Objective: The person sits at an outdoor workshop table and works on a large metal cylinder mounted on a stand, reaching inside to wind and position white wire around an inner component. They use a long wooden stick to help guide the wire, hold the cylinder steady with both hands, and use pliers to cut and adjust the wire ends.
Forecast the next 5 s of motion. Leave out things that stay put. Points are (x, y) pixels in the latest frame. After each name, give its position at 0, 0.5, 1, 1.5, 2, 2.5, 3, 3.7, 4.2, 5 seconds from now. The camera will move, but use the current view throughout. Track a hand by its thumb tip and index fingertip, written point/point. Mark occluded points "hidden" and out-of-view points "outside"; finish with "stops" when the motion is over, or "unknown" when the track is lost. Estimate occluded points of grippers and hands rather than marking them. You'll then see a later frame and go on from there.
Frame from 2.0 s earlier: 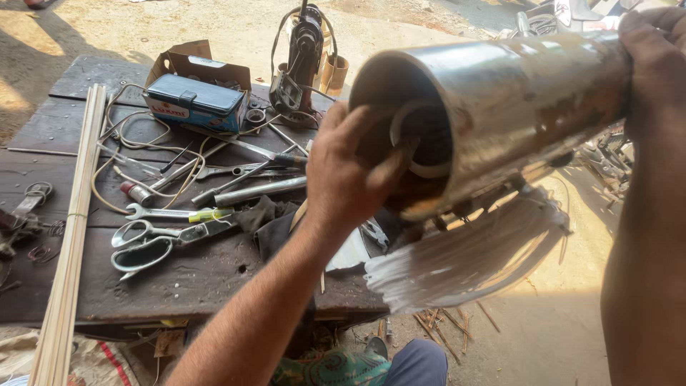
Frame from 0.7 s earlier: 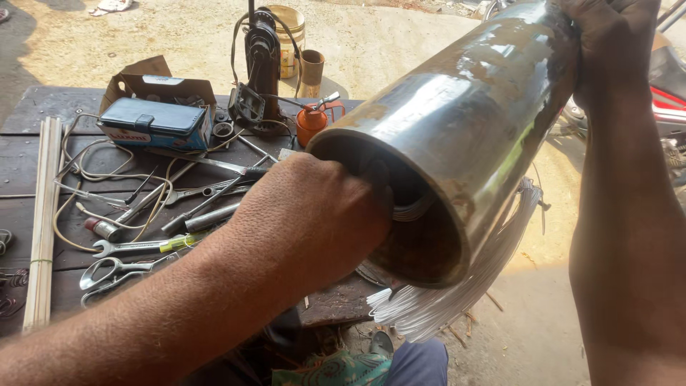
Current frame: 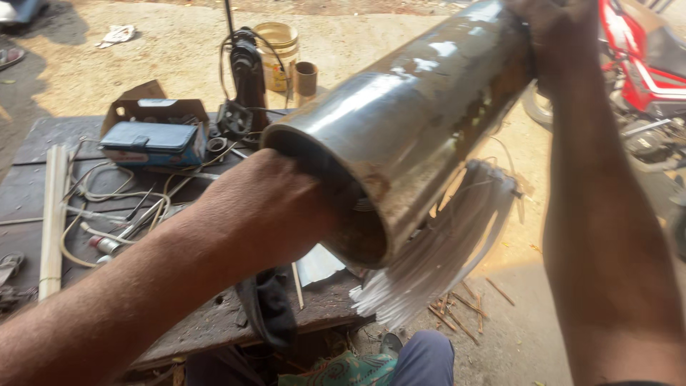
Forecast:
large metal cylinder: (402, 134) (388, 133) (403, 123) (399, 125) (374, 110) (393, 115) (414, 115) (412, 104) (458, 107) (581, 139)
coil of white wire: (445, 252) (430, 250) (437, 252) (423, 250) (388, 249) (418, 251) (431, 247) (420, 247) (369, 228) hidden
left hand: (329, 197)/(349, 197) (308, 219)/(325, 212) (308, 199)/(302, 174) (308, 161)/(290, 171) (271, 151)/(257, 158) (296, 150)/(290, 156) (323, 165)/(290, 108) (309, 135)/(272, 74) (330, 132)/(304, 105) (434, 192)/(489, 106)

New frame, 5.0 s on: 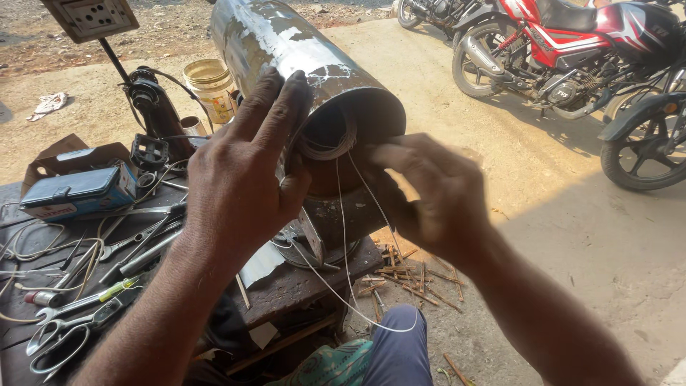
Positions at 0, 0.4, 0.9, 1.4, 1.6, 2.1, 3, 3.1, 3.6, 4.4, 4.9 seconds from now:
large metal cylinder: (311, 86) (306, 85) (302, 83) (300, 88) (303, 89) (328, 128) stops
dark-handled pliers: (325, 229) (325, 229) (325, 229) (325, 229) (325, 229) (325, 229) (325, 229) (318, 234) (333, 255) (364, 299) (365, 303)
left hand: (300, 166)/(298, 82) (300, 171)/(301, 77) (301, 173)/(307, 75) (300, 176)/(308, 74) (301, 169)/(306, 72) (322, 264)/(320, 246) (294, 316)/(290, 314) (315, 330)/(316, 321) (350, 320)/(363, 306) (357, 316)/(372, 286) (383, 301)/(384, 289)
right hand: (363, 159)/(367, 143) (311, 179)/(309, 138) (333, 174)/(317, 152) (354, 157)/(352, 140) (321, 183)/(314, 154) (364, 173)/(364, 156) (327, 276)/(336, 264) (317, 273)/(329, 255) (341, 284)/(342, 277) (367, 341)/(350, 328) (365, 340)/(355, 319)

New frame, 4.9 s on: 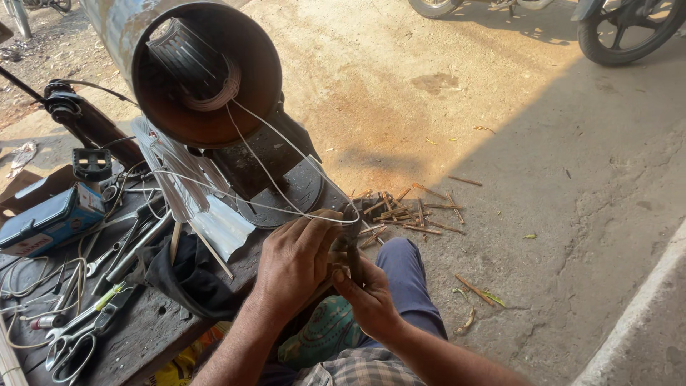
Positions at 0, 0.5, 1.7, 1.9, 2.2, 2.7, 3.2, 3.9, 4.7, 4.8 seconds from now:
dark-handled pliers: (352, 247) (353, 247) (347, 252) (351, 245) (365, 219) (266, 216) (267, 218) stops
white wire strand: (300, 155) (297, 162) (293, 159) (290, 156) (305, 161) (327, 145) (327, 145) (327, 145) (331, 133) (331, 132)
left hand: (335, 230)/(333, 220) (335, 233)/(338, 222) (333, 230)/(336, 221) (327, 231)/(331, 222) (325, 247)/(330, 239) (389, 299)/(368, 297) (269, 197)/(257, 182) (239, 194)/(225, 187) (243, 122)/(246, 137) (241, 115)/(244, 128)
right hand: (338, 273)/(325, 258) (338, 268)/(339, 268) (355, 277)/(335, 290) (352, 264)/(349, 271) (350, 237)/(354, 242) (295, 225)/(301, 208) (313, 123)/(316, 106) (266, 158)/(264, 140) (242, 91)/(249, 89) (239, 83)/(246, 80)

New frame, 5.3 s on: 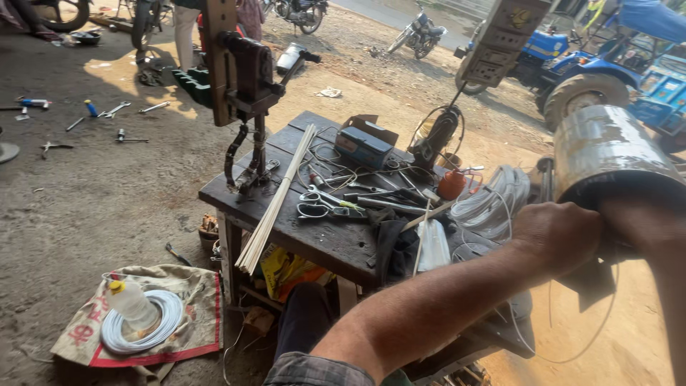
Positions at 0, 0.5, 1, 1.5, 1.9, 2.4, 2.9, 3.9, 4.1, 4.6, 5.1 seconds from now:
white wire strand: (611, 306) (613, 300) (596, 310) (607, 305) (581, 284) (571, 294) (583, 287) (662, 329) (638, 317) (610, 266) (628, 293)
left hand: (585, 237)/(579, 243) (588, 276)/(576, 252) (598, 244)/(596, 226) (605, 265)/(610, 222) (623, 231)/(610, 231) (623, 260)/(626, 254) outside (596, 225)/(593, 202) (598, 215)/(597, 193) (586, 221)/(584, 207) (580, 230)/(577, 224)
right hand: (598, 200)/(602, 204) (589, 206)/(596, 210) (583, 215)/(592, 221) (606, 225)/(605, 229) (606, 243)/(601, 248) (591, 267)/(589, 265) (596, 285)/(600, 278) (610, 278)/(614, 272) (610, 274)/(613, 269) (637, 278)/(675, 256) (608, 212)/(602, 203)

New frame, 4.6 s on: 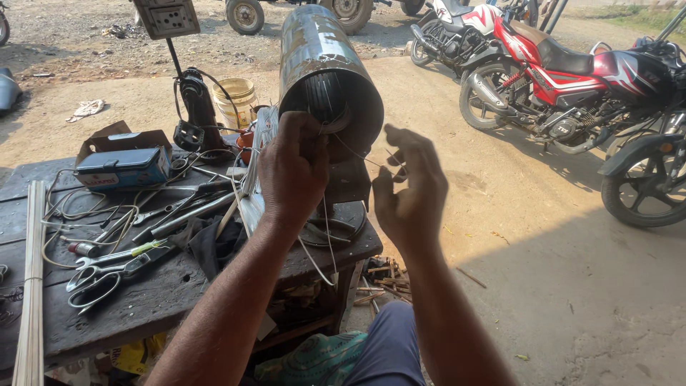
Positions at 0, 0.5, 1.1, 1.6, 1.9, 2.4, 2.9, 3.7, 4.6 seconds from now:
white wire strand: (364, 159) (381, 172) (405, 192) (385, 214) (379, 227) (379, 201) (327, 155) (347, 179) (423, 196)
left hand: (323, 136)/(312, 126) (325, 146)/(318, 143) (314, 173)/(307, 166) (331, 163)/(324, 149) (323, 160)/(312, 162) (316, 164)/(317, 147) (320, 164)/(309, 156) (315, 153)/(318, 152) (313, 162)/(309, 135)
right hand: (374, 162)/(381, 130) (315, 127)/(319, 116) (452, 165)/(459, 146) (447, 217)/(446, 201) (443, 228)/(445, 212) (449, 212)/(455, 202) (357, 184)/(353, 167) (374, 202)/(379, 205) (521, 288)/(527, 280)

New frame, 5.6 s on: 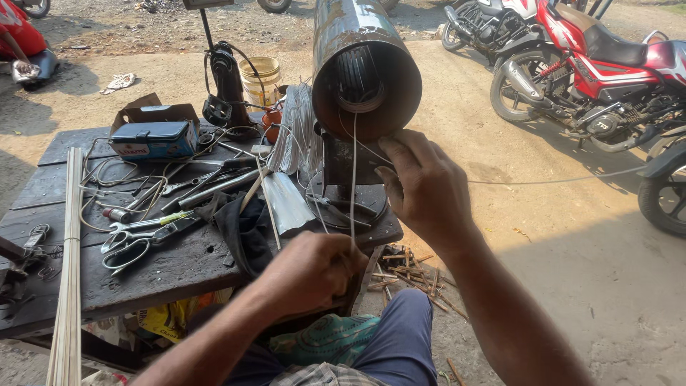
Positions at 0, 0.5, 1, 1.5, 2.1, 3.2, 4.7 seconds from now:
white wire strand: (482, 182) (482, 183) (495, 189) (491, 186) (375, 131) (367, 142) (358, 134)
left hand: (365, 259)/(357, 268) (153, 63)/(146, 65) (337, 234)/(315, 209) (351, 194)/(353, 169) (358, 131)/(367, 139) (348, 132)/(363, 137) (351, 153)/(362, 141)
right hand: (383, 175)/(386, 148) (385, 174)/(389, 159) (391, 174)/(394, 159) (392, 174)/(395, 167) (377, 136)/(391, 137) (376, 169)/(377, 160) (358, 138)/(361, 135)

